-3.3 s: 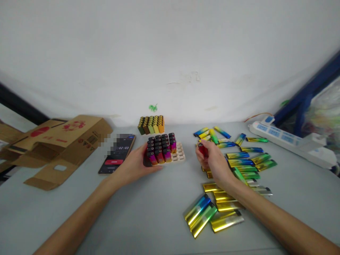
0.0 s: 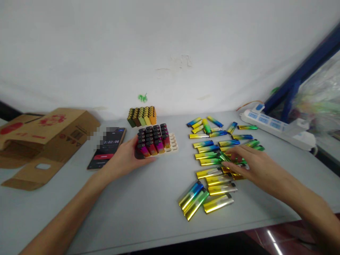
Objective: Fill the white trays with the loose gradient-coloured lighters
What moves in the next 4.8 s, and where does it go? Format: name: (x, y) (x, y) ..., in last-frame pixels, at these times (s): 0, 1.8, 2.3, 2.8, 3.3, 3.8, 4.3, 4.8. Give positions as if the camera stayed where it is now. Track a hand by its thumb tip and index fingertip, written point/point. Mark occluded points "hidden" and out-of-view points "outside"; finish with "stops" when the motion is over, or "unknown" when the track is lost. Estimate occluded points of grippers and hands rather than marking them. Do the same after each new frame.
green-gold gradient lighter: (226, 161) hidden (169, 143) stops
blue-gold gradient lighter: (208, 149) hidden hidden hidden hidden (203, 144) (198, 139) (170, 183)

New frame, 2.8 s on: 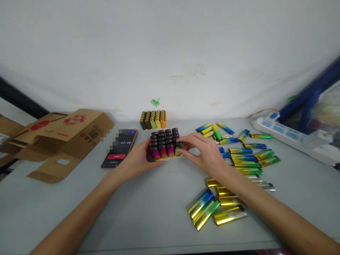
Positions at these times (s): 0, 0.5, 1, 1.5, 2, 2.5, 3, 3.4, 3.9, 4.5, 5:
white tray filled with lighters: (167, 148) (167, 148) (168, 148) (168, 148) (168, 148) (168, 148) (168, 148) (167, 150) (168, 151) (171, 156) (171, 156)
green-gold gradient lighter: (179, 148) (178, 149) (178, 150) (177, 149) (178, 149) (178, 149) (178, 148) (177, 152) (177, 154) (180, 160) (180, 160)
blue-gold gradient lighter: hidden hidden (213, 151) (210, 145) (180, 188) (175, 196) (188, 152) (205, 152) (199, 143) (191, 144) (189, 146)
left hand: (165, 161)/(160, 143) (165, 161)/(159, 143) (165, 160)/(158, 146) (164, 161)/(158, 145) (166, 161)/(159, 144) (166, 161)/(158, 145) (165, 161)/(159, 144) (163, 162)/(159, 145) (163, 164)/(160, 145) (165, 170)/(164, 147) (166, 170)/(164, 148)
right hand: (178, 150)/(176, 143) (182, 150)/(179, 135) (217, 153)/(217, 150) (211, 141)/(211, 138) (189, 165)/(191, 161) (170, 205)/(174, 194) (185, 154)/(183, 157) (191, 149)/(205, 162) (189, 143)/(191, 150) (189, 145)/(185, 142) (188, 148)/(184, 145)

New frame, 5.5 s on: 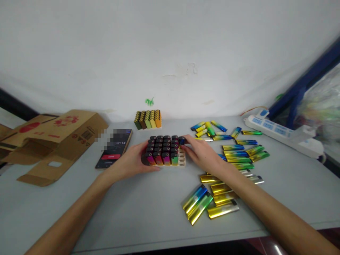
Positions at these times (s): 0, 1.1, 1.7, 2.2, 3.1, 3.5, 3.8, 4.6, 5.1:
green-gold gradient lighter: (175, 159) (175, 158) (177, 155) (178, 152) stops
blue-gold gradient lighter: (182, 142) (182, 142) (182, 139) (181, 136) (181, 136) (182, 135) (181, 133) stops
green-gold gradient lighter: (210, 129) (206, 124) (202, 128) (204, 139) (188, 141) (187, 140) (184, 140) stops
right hand: (183, 147)/(180, 144) (208, 127)/(209, 124) (197, 127)/(200, 136) (192, 137)/(202, 149) (187, 143)/(186, 138) (186, 143)/(183, 138) (184, 142)/(183, 134) (183, 143)/(186, 142) (213, 126)/(212, 125)

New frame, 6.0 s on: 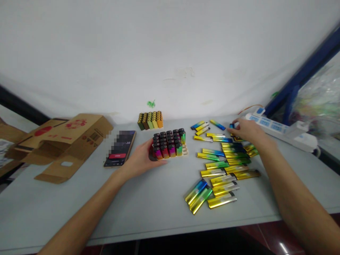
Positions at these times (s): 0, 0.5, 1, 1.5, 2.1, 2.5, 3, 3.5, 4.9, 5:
blue-gold gradient lighter: (234, 126) (266, 97) (223, 117) (205, 135) (192, 134) (188, 139) (186, 141) stops
blue-gold gradient lighter: (196, 191) (196, 191) (196, 191) (196, 191) (196, 191) (196, 191) (196, 191) (196, 191) (197, 139) (200, 130)
right hand: (227, 129)/(232, 125) (257, 101)/(260, 100) (215, 114)/(217, 125) (195, 134)/(204, 143) (190, 137)/(188, 133) (187, 141)/(187, 138) (186, 143)/(185, 141) (186, 144)/(188, 145) (192, 140)/(191, 146) (197, 131)/(195, 138)

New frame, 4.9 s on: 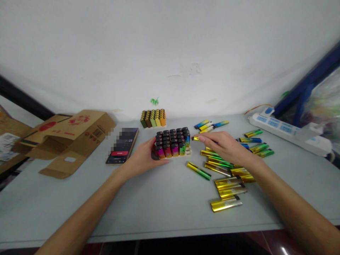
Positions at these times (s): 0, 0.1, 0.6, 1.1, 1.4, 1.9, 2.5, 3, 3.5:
blue-gold gradient lighter: (202, 139) (205, 130) (206, 132) (209, 132) (209, 137) (204, 131) (192, 141) (190, 144) (189, 144)
right hand: (197, 139)/(195, 146) (203, 130)/(199, 138) (200, 131)/(199, 135) (200, 128)/(210, 143) (197, 134)/(209, 146) (198, 131)/(201, 136) (190, 143)/(193, 138) (189, 146)/(190, 145) (191, 176)/(201, 168)

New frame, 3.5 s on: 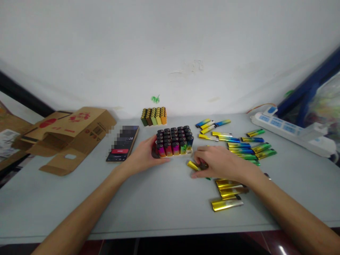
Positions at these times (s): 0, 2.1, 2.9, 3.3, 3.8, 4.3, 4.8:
green-gold gradient lighter: (199, 169) hidden (194, 144) (192, 145) (190, 147) (190, 145) (190, 142)
left hand: (171, 159)/(166, 141) (171, 159)/(166, 140) (171, 159)/(167, 140) (171, 159)/(166, 140) (171, 160)/(166, 136) (171, 156)/(165, 134) (171, 153)/(164, 133)

